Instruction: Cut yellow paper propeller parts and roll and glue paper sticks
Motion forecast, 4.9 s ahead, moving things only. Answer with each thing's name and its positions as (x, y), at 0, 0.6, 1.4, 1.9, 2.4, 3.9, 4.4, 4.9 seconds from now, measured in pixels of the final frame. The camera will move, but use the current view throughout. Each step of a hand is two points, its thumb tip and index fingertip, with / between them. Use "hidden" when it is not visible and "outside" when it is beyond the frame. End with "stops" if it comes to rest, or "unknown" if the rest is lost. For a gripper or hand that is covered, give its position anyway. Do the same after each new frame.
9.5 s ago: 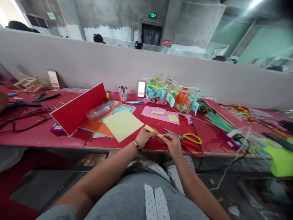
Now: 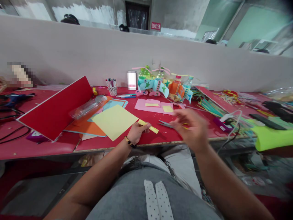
right hand: (171, 124)/(172, 116) (156, 130)/(155, 133) (157, 130)/(157, 132) (154, 129)/(153, 131) (153, 130)/(153, 135) (153, 130)/(153, 135) (153, 130)/(153, 135) (169, 129)/(168, 130)

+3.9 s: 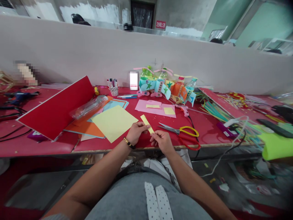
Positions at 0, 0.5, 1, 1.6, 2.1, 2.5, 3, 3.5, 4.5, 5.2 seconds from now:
scissors with yellow and red handles: (181, 133) (181, 133) (181, 133) (180, 132) (179, 132) (178, 135) (174, 138) (170, 136) stops
right hand: (152, 133)/(152, 139) (152, 134)/(152, 139) (169, 134)/(168, 134) (188, 139)/(181, 130) (187, 139)/(182, 129) (180, 141)/(183, 132) (175, 144)/(177, 135) (174, 141)/(172, 132) (157, 136)/(154, 133) (154, 133)/(156, 137)

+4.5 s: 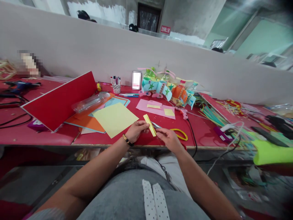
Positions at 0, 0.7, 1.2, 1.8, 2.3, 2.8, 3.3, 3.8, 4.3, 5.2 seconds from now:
folded yellow paper strip: (150, 125) (151, 127) (150, 130) (154, 139) (150, 143) (155, 142) (153, 141) (154, 134) (153, 135) (153, 132)
left hand: (150, 125)/(149, 127) (150, 124)/(150, 126) (152, 126)/(151, 126) (149, 121)/(148, 123) (150, 124)/(149, 124) (152, 131)/(155, 129) (152, 130)/(156, 127) (156, 133)/(152, 134) (156, 134)/(151, 135) (154, 130)/(150, 132)
right hand: (158, 134)/(155, 131) (154, 132)/(156, 135) (153, 133)/(154, 136) (158, 143)/(157, 143) (151, 135)/(151, 134) (154, 132)/(154, 129) (155, 133)/(157, 127) (159, 129)/(162, 121) (161, 126)/(161, 125) (156, 132)/(156, 130)

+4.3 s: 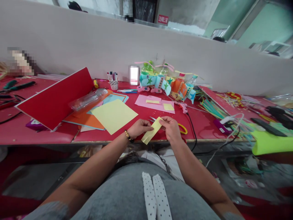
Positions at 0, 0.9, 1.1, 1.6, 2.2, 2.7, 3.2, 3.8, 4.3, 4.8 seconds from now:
folded yellow paper strip: (152, 130) (152, 126) (153, 127) (152, 129) (151, 132) (151, 133) (150, 134) (154, 124) stops
left hand: (155, 129)/(150, 130) (153, 125)/(149, 127) (153, 125)/(150, 125) (151, 126)/(149, 124) (150, 126)/(150, 124) (151, 125)/(150, 125) (153, 127)/(150, 123) (150, 123)/(147, 123) (151, 124)/(146, 125) (151, 125)/(146, 126)
right hand: (159, 120)/(160, 120) (155, 127)/(155, 125) (156, 126)/(156, 125) (155, 127)/(155, 124) (156, 129)/(155, 126) (156, 129)/(155, 127) (154, 128)/(154, 128) (158, 126)/(159, 126) (158, 125)/(158, 127) (159, 124)/(157, 127)

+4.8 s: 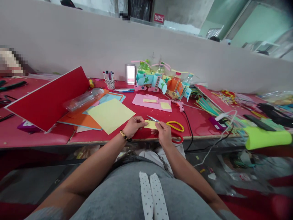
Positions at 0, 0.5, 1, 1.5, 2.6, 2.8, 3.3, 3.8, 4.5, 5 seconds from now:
folded yellow paper strip: (151, 125) (150, 125) (150, 127) (149, 126) (150, 124) (150, 126) (150, 124) (149, 122) (148, 122) (144, 122)
scissors with yellow and red handles: (170, 125) (170, 125) (170, 125) (170, 125) (170, 125) (170, 125) (170, 125) (170, 125) (170, 125) (164, 126)
left hand: (148, 124)/(143, 125) (147, 122)/(145, 125) (149, 123)/(146, 125) (147, 122)/(143, 124) (147, 123)/(143, 124) (148, 124)/(143, 125) (147, 122)/(143, 124) (144, 120)/(142, 122) (149, 123)/(149, 123) (146, 122)/(148, 120)
right hand: (156, 123)/(154, 126) (156, 123)/(154, 126) (153, 125)/(152, 127) (154, 124)/(154, 125) (154, 125)/(153, 126) (152, 124)/(151, 126) (154, 123)/(153, 125) (156, 123)/(155, 127) (152, 126)/(151, 128) (167, 128)/(167, 123)

